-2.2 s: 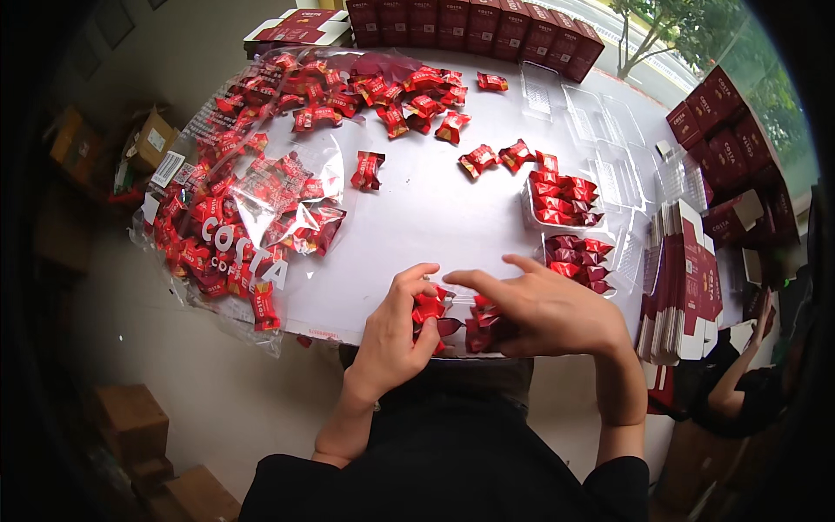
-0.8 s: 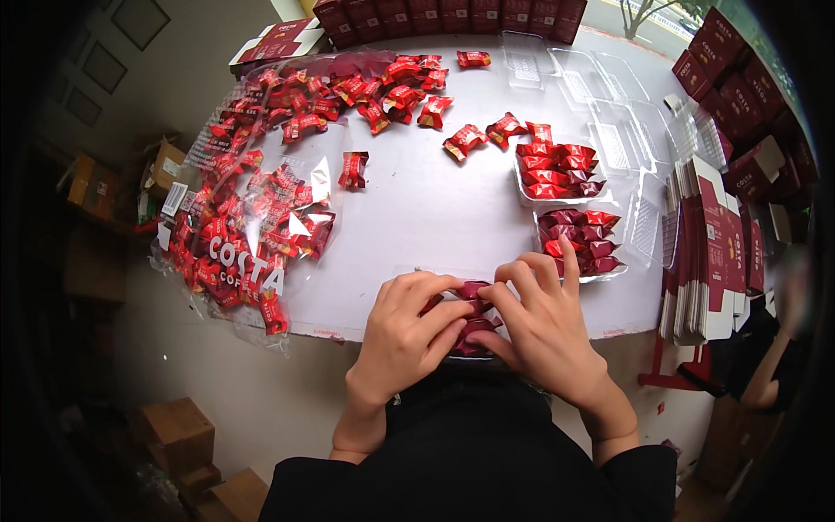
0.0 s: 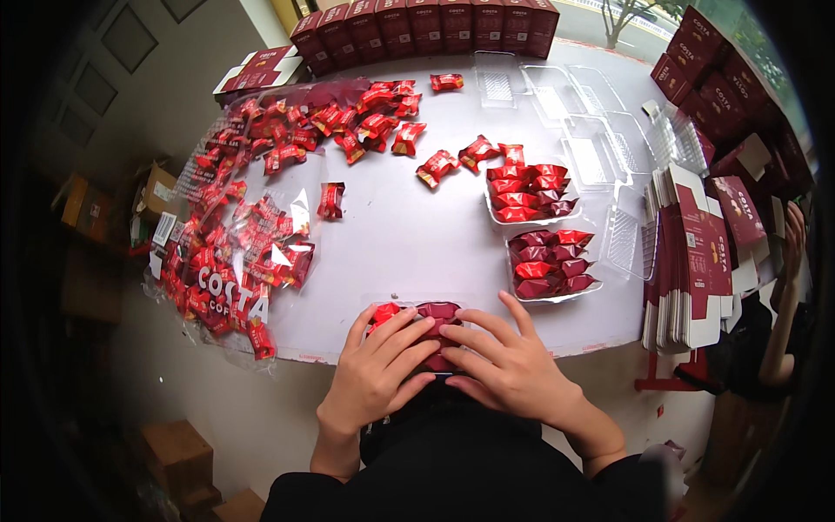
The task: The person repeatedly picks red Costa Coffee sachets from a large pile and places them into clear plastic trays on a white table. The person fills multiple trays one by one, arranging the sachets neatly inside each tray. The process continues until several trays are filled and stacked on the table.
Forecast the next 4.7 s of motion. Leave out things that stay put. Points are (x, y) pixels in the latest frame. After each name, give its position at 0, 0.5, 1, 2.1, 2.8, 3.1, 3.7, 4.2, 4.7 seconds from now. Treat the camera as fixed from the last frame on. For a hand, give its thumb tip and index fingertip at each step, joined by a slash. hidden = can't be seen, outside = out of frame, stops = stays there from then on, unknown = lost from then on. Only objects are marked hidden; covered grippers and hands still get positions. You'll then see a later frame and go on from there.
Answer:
clear plastic tray: (420, 338) (394, 245) (458, 227) (466, 220) stops
clear plastic tray: (629, 235) (627, 237) (628, 233) (441, 324) (433, 330) (433, 330) (439, 328) stops
bunch of red sachets: (440, 334) (413, 243) (476, 224) (486, 219) stops
bunch of red sachets: hidden hidden hidden (419, 140) (428, 136) (427, 136) (428, 105) (428, 116) (448, 83)
left hand: (429, 374)/(429, 341) (390, 278)/(392, 253) (483, 306)/(474, 244) (431, 361)/(403, 347) (432, 366)/(404, 350) (432, 366)/(406, 348) stops
right hand: (454, 381)/(452, 353) (617, 277)/(618, 236) (637, 276)/(632, 263) (456, 170)/(439, 153) (432, 147)/(416, 127) (433, 139)/(424, 124) (421, 109)/(429, 95) (435, 123)/(426, 109) (456, 95)/(445, 76)

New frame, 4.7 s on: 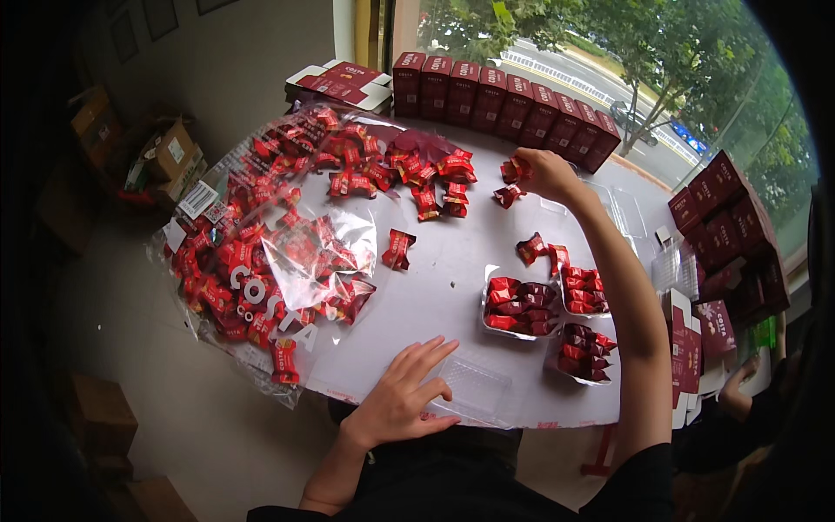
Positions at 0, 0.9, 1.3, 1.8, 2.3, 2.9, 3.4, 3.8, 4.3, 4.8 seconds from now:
bunch of red sachets: (515, 172) (513, 189) (506, 191) (513, 238) (453, 378) (453, 383) (455, 385) (453, 389) stops
left hand: (454, 417)/(440, 398) (454, 415)/(440, 396) (452, 415)/(442, 394) (458, 421)/(424, 327) (467, 380)/(452, 345) (456, 373)/(448, 358) (451, 372)/(454, 352) (460, 380)/(456, 359) (465, 437)/(453, 393) (468, 430)/(452, 396)
right hand: (519, 186)/(514, 164) (518, 203)/(518, 180) (506, 202)/(512, 176) (500, 264)/(501, 229) (455, 405)/(436, 320) (462, 390)/(467, 359) (468, 384)/(470, 361) (462, 395)/(464, 367) (482, 404)/(473, 393) (526, 243)/(533, 231)

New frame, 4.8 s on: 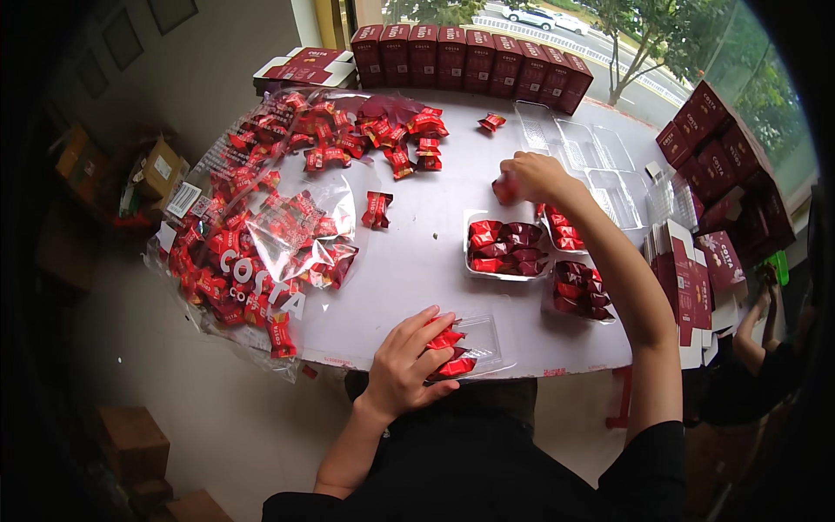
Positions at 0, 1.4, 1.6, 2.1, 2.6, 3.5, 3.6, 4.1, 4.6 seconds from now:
bunch of red sachets: (506, 188) (396, 153) (403, 156) (374, 208) (403, 199) (481, 341) (481, 345) (481, 344) (486, 350)
left hand: (467, 384)/(448, 350) (469, 388)/(453, 350) (471, 389)/(455, 351) (470, 387)/(451, 354) (470, 388)/(453, 352) (463, 374)/(440, 353) (461, 373)/(439, 353) (476, 343)/(482, 327) (470, 339)/(471, 325)
right hand: (508, 190)/(514, 177) (402, 158)/(406, 144) (412, 168)/(411, 148) (388, 214)/(368, 198) (414, 206)/(404, 184) (498, 365)/(485, 321) (497, 375)/(487, 330) (485, 368)/(470, 310) (485, 370)/(485, 317)

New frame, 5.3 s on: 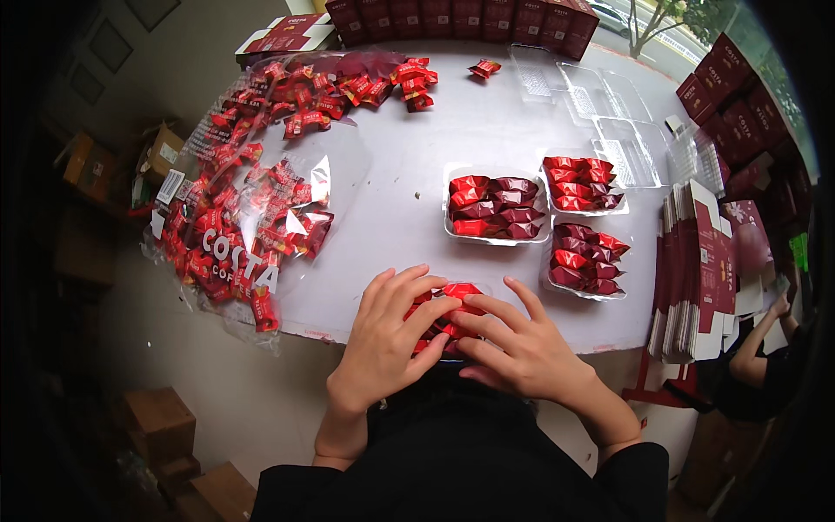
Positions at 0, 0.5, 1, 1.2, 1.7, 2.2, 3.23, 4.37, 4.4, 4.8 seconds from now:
clear plastic tray: (496, 207) (496, 207) (496, 207) (496, 207) (472, 121) stops
clear tray of red sachets: (583, 185) (583, 185) (583, 185) (583, 185) (563, 128) stops
clear tray of dark red sachets: (587, 260) (587, 260) (587, 260) (587, 260) (584, 187) stops
clear plastic tray: (446, 322) (471, 264) (475, 239) (475, 239) (469, 180) (473, 189) stops
clear plastic tray: (625, 153) (625, 153) (625, 153) (633, 159) (658, 185) (470, 324) (441, 318) stops
bunch of red sachets: (517, 207) (517, 207) (517, 207) (517, 207) (491, 119) stops
bunch of red sachets: (425, 324) (448, 261) (449, 236) (449, 236) (445, 180) (449, 193) stops
bunch of red sachets: (462, 317) (494, 262) (498, 237) (498, 237) (487, 170) (495, 185) stops
bunch of red sachets: hidden hidden hidden hidden hidden hidden (415, 93) (421, 101) (419, 103) (388, 78)
left hand: (444, 335)/(451, 303) (451, 327)/(463, 294) (483, 331)/(511, 302) (520, 301)/(576, 292) (543, 212)/(586, 200) (442, 372)/(437, 319) (446, 357)/(417, 331) stops
right hand: (464, 366)/(470, 346) (502, 316)/(497, 291) (631, 206)/(624, 178) (637, 196)/(636, 187) (648, 274)/(658, 263) (521, 360)/(513, 340) (409, 111)/(412, 102) (405, 99)/(426, 90) (408, 102)/(425, 92) (394, 87)/(382, 70)

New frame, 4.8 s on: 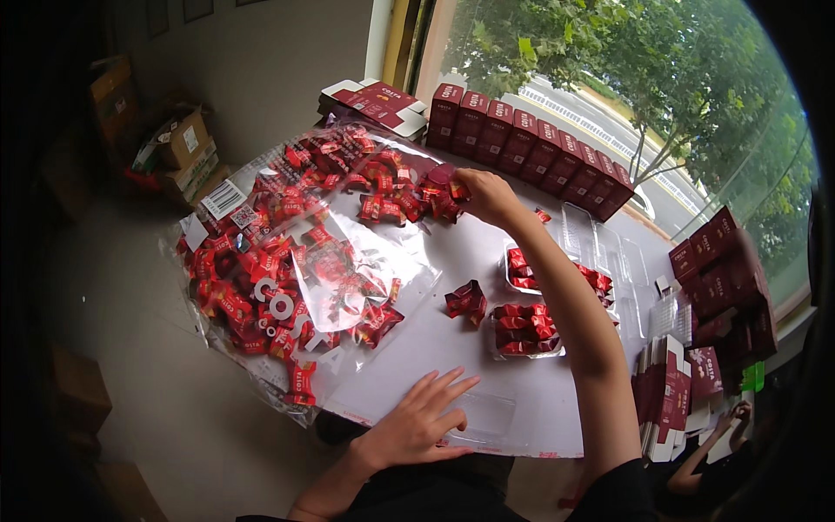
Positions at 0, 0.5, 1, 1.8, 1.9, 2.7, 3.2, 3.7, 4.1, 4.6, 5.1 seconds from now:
clear plastic tray: (478, 419) (480, 419) (478, 417) (498, 410) (498, 410) (496, 417) (496, 425) (492, 425) stops
bunch of red sachets: (459, 194) (466, 210) (465, 217) (483, 396) (477, 402) (482, 412) (478, 421) stops
left hand: (469, 449)/(452, 427) (468, 447)/(453, 425) (465, 444)/(454, 422) (477, 438)/(441, 348) (488, 428)/(459, 355) (487, 397)/(482, 386) (480, 394)/(493, 387) (480, 460)/(485, 426) (470, 453)/(478, 431) stops
right hand: (462, 205)/(457, 185) (463, 226)/(460, 195) (461, 234)/(457, 200) (485, 420)/(462, 343) (477, 423)/(461, 338) (482, 428)/(502, 391) (482, 438)/(499, 400) (490, 437)/(502, 411) (494, 431)/(494, 425) (473, 301)/(468, 285) (461, 301)/(464, 274)

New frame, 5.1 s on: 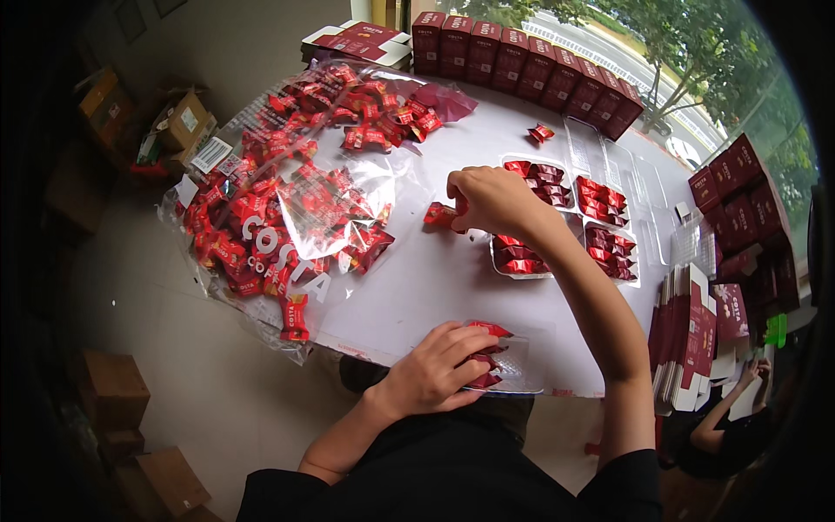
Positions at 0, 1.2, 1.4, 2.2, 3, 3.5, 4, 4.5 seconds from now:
clear plastic tray: (494, 360) (491, 362) (492, 364) (493, 364) (498, 359) (500, 347) (513, 349) (510, 350)
bunch of red sachets: (450, 213) (540, 131) (538, 135) (424, 129) (530, 167) (537, 200) (535, 338) (525, 351)
red Costa sachet: hidden hidden hidden hidden (491, 217) (469, 255) (429, 246) (429, 246)
left hand: (478, 390)/(486, 368) (478, 397)/(485, 371) (478, 399)/(484, 371) (482, 400)/(489, 370) (485, 399)/(489, 362) (477, 270)/(451, 223) (514, 373)/(506, 302) (517, 371)/(532, 342)
right hand: (459, 222)/(460, 193) (545, 140)/(536, 123) (545, 146)/(535, 128) (431, 138)/(426, 120) (517, 168)/(507, 138) (520, 208)/(514, 148) (533, 354)/(506, 290) (509, 373)/(496, 278)

